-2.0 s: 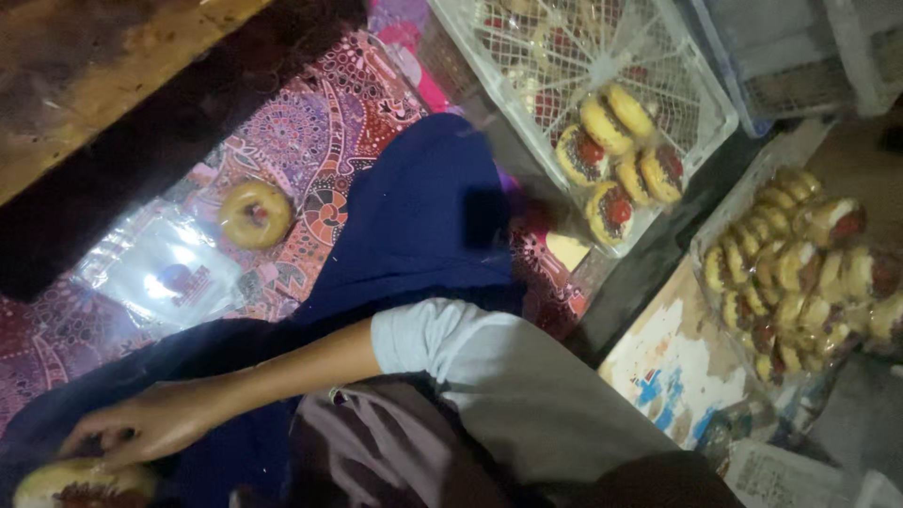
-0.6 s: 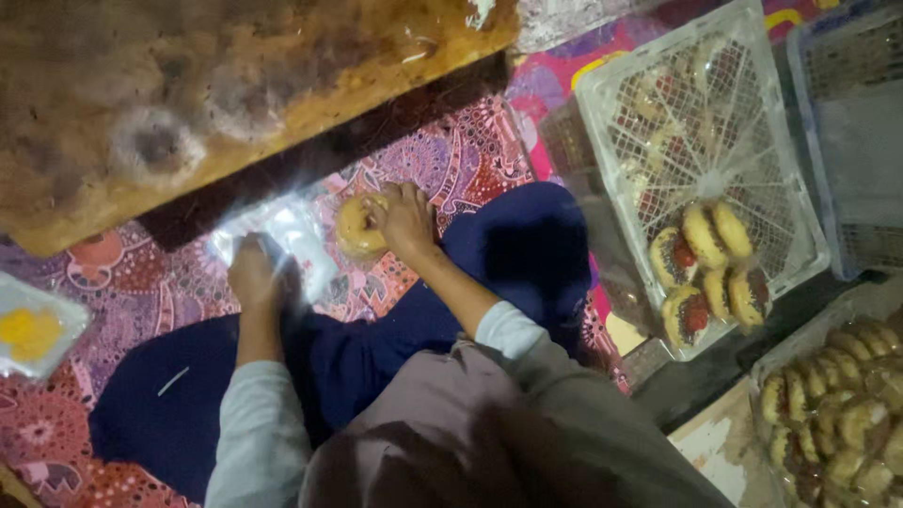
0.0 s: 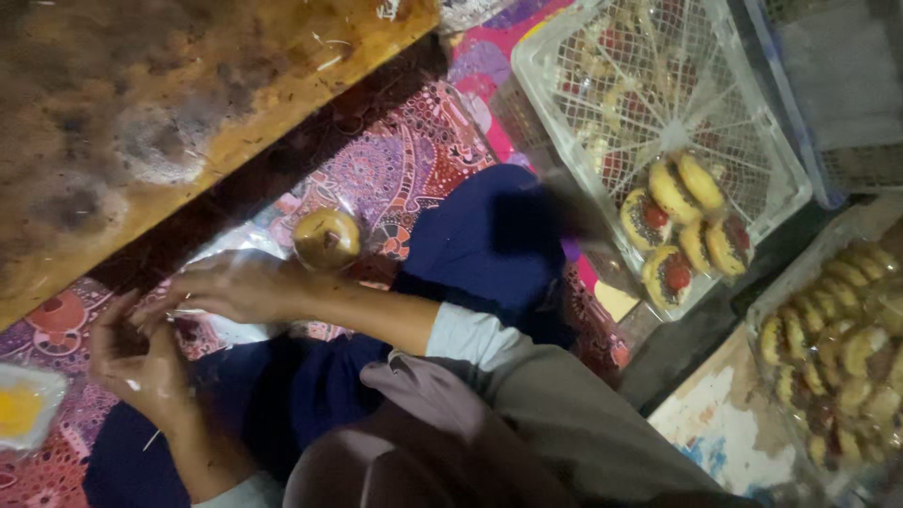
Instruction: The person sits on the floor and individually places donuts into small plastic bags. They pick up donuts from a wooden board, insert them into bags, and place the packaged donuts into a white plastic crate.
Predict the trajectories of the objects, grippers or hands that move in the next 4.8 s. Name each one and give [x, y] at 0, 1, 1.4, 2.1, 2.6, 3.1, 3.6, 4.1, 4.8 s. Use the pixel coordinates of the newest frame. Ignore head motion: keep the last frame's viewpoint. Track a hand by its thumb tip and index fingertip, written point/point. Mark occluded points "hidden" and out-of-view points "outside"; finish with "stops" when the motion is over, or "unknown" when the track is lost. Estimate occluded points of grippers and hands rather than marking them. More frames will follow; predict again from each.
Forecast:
clear plastic bag with red logo: [158, 303] [146, 267] [114, 240] [36, 200] [28, 233] [63, 284] [157, 507] outside [273, 482]
left hand: [167, 303]/[145, 291] [121, 272]/[116, 271] [160, 271]/[139, 269] outside outside [168, 322]/[115, 328] outside outside outside/[224, 488]
right hand: [204, 300]/[187, 286] [195, 247]/[165, 191] [177, 244]/[128, 222] [192, 8]/outside [162, 271]/[106, 194] [147, 296]/[70, 238] [164, 489]/[154, 459] outside [258, 440]/[256, 442]

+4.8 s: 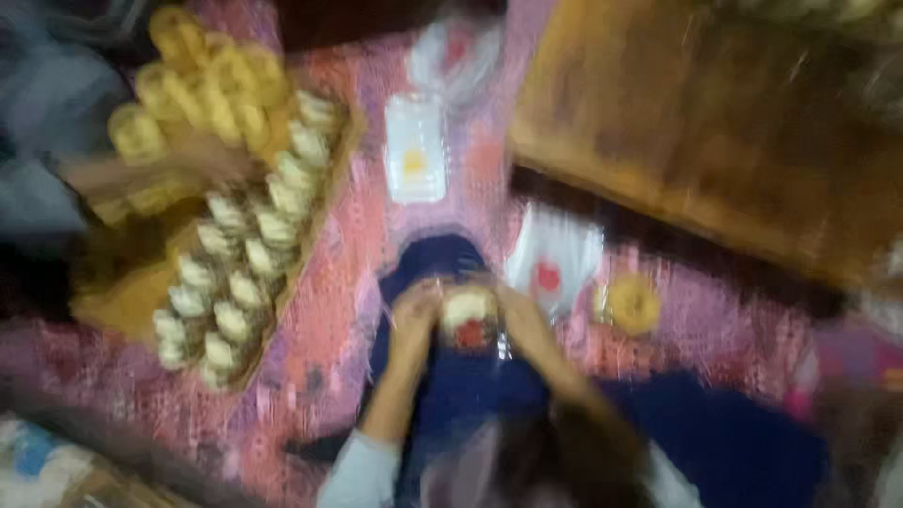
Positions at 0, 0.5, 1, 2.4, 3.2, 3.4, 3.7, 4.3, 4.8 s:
bagged sprinkle donut: [631, 303] [631, 303] hidden outside hidden hidden hidden hidden hidden
chocolate and cheese donut: [468, 316] [468, 291] [643, 255] outside hidden hidden hidden hidden hidden
clear plastic bag with red logo: [468, 319] [460, 291] [620, 256] outside hidden hidden hidden hidden hidden
clear plastic bag with red logo: hidden hidden hidden [535, 227] [534, 228] [533, 227] [544, 228] [624, 214] [637, 212]
left hand: [432, 290]/[447, 287] [428, 288]/[427, 295] [584, 239]/[569, 234] [521, 209]/[523, 200] [530, 224]/[532, 207] [535, 230]/[537, 213] [555, 206]/[541, 180] [617, 177]/[619, 169] [636, 187]/[640, 177]
right hand: [496, 288]/[478, 289] [495, 276]/[495, 278] [639, 250]/[642, 253] [881, 447]/outside [569, 212]/[587, 196] [568, 208]/[592, 192] [574, 210]/[570, 206] [679, 184]/[676, 175] [694, 196]/[687, 190]

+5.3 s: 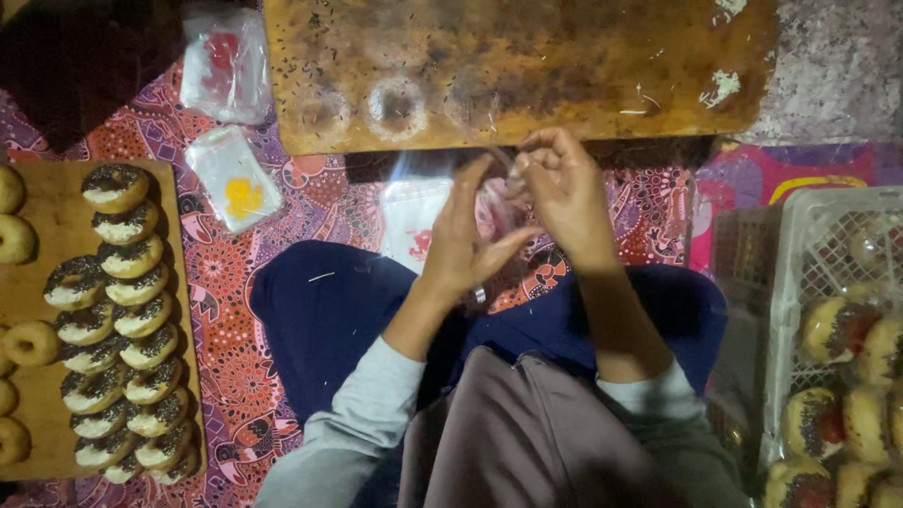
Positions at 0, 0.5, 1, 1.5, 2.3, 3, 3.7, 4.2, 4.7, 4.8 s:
chocolate and cheese donut: hidden hidden hidden outside [465, 75] [404, 139] [302, 328] [308, 339] [323, 353] [327, 351]
clear plastic bag with red logo: [499, 205] [500, 211] [522, 183] [481, 90] [450, 65] [418, 139] [341, 313] [343, 318] [357, 332] [361, 331]
left hand: [516, 204]/[477, 151] [476, 191]/[483, 179] [514, 167]/[515, 155] [453, 44]/[446, 33] [386, 51]/[420, 17] [453, 222]/[428, 191] [294, 296]/[313, 286] [286, 304]/[302, 296] [302, 307]/[319, 301] [302, 309]/[320, 304]
right hand: [531, 157]/[526, 148] [534, 182]/[531, 169] [540, 183]/[530, 152] [559, 51]/[568, 33] [464, 121]/[502, 51] [427, 168]/[436, 106] [317, 318]/[315, 310] [324, 323]/[317, 305] [347, 336]/[327, 326] [350, 334]/[332, 326]

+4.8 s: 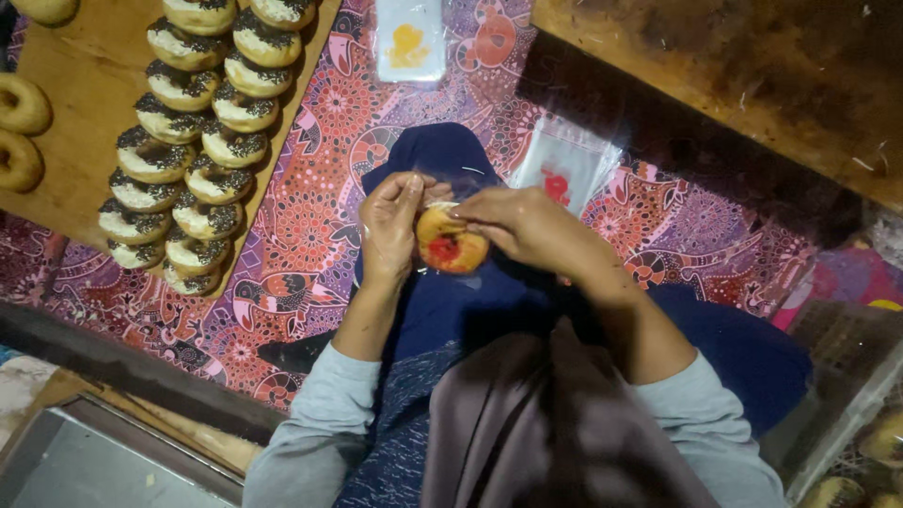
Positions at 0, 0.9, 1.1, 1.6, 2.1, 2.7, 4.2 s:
chocolate and cheese donut: [451, 238] [468, 246] [469, 230] [468, 226] [471, 223] [512, 209] hidden
clear plastic bag with red logo: [451, 236] [471, 239] [471, 223] [467, 224] [469, 216] [508, 211] hidden
clear plastic bag with red logo: hidden hidden hidden hidden [568, 171] [568, 171] [816, 110]
left hand: [416, 181]/[432, 187] [437, 208]/[450, 200] [435, 199]/[447, 184] [452, 203]/[459, 183] [439, 183]/[449, 182] [491, 212]/[489, 214] [775, 57]/[770, 36]
right hand: [471, 235]/[456, 216] [536, 162]/[532, 124] [542, 182]/[547, 156] [527, 208]/[530, 174] [522, 186]/[499, 187] [542, 207]/[543, 198] [818, 120]/[840, 101]

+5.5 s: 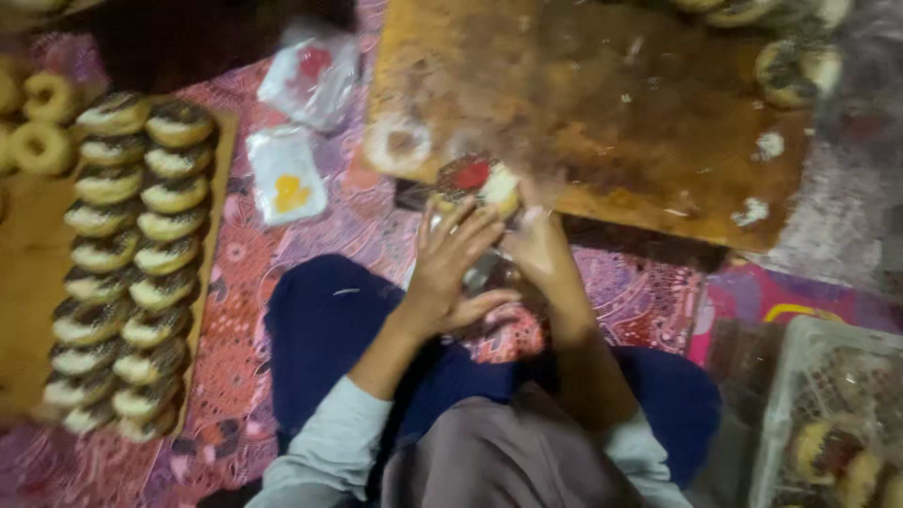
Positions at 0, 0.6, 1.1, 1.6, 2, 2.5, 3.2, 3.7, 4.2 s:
chocolate and cheese donut: [477, 188] [325, 375] [341, 331] [339, 336] [347, 331] [401, 322] [554, 290] stops
clear plastic bag with red logo: [477, 195] [330, 371] [345, 325] [342, 337] [348, 328] [401, 324] [554, 293] stops
clear plastic bag with red logo: hidden [364, 325] [364, 325] [364, 325] [364, 325] [364, 325] [364, 325] [478, 290] [417, 305]
left hand: [495, 276]/[492, 243] [321, 334]/[323, 322] [315, 332]/[321, 320] [300, 345]/[290, 328] [311, 329]/[317, 328] [368, 338]/[365, 352] [450, 268]/[452, 257] [450, 268]/[444, 248] [437, 260]/[439, 253]
right hand: [481, 227]/[502, 167] [328, 343]/[310, 325] [378, 302]/[378, 293] [375, 345]/[375, 303] [374, 295]/[364, 296] [439, 320]/[440, 319] [571, 271]/[596, 255] [467, 263]/[472, 256] [450, 263]/[446, 234]

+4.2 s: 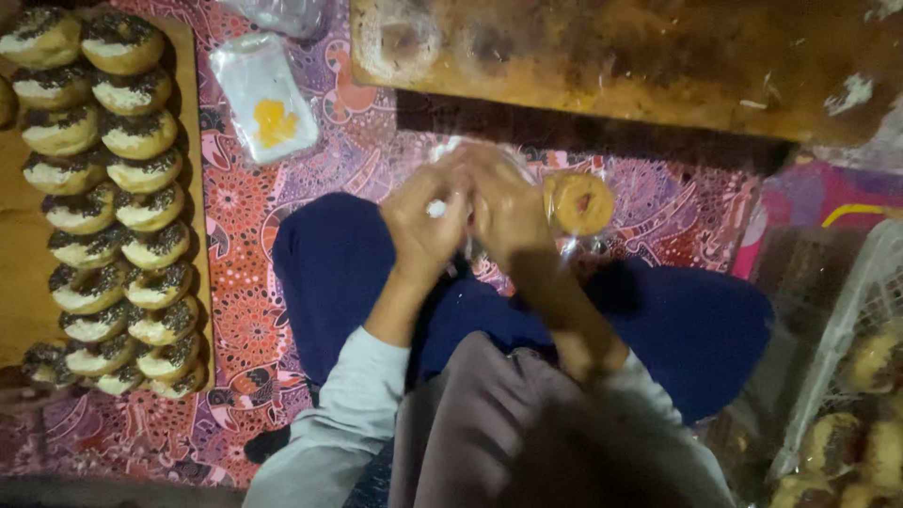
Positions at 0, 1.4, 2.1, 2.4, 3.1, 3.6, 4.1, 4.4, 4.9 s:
chocolate and cheese donut: hidden [349, 19] [377, 240] [364, 329] [374, 324] [382, 326] [383, 281] [396, 310] [391, 283]
clear plastic bag with red logo: [468, 205] outside [142, 409] [197, 477] [245, 476] [271, 458] [283, 392] [333, 370] [382, 322]
left hand: [454, 180]/[455, 171] [338, 31]/outside [357, 267]/[355, 258] [336, 294]/[339, 280] [355, 301]/[355, 282] [359, 303]/[356, 283] [365, 321]/[358, 299] [329, 291]/[349, 276] [361, 299]/[363, 309]
right hand: [471, 182]/[464, 145] [351, 66]/outside [390, 247]/[379, 214] [354, 314]/[343, 300] [381, 302]/[363, 281] [393, 306]/[377, 283] [427, 305]/[419, 255] [422, 273]/[401, 267] [433, 259]/[444, 264]

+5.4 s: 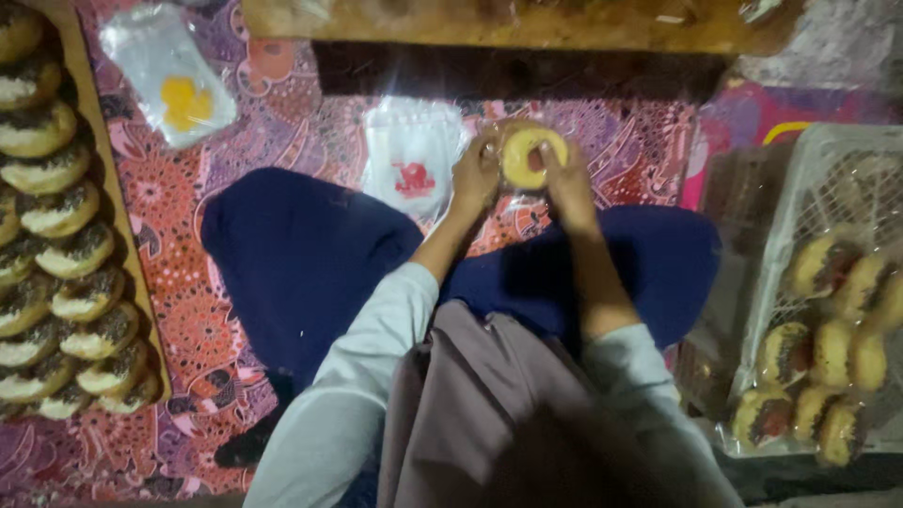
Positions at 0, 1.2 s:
chocolate and cheese donut: [516, 145] outside
chocolate and cheese donut: [535, 157] outside
clear plastic bag with red logo: [516, 150] outside
clear plastic bag with red logo: [535, 159] outside
left hand: [490, 155]/[488, 131] [424, 108]/[410, 106]
right hand: [543, 143]/[551, 134] outside

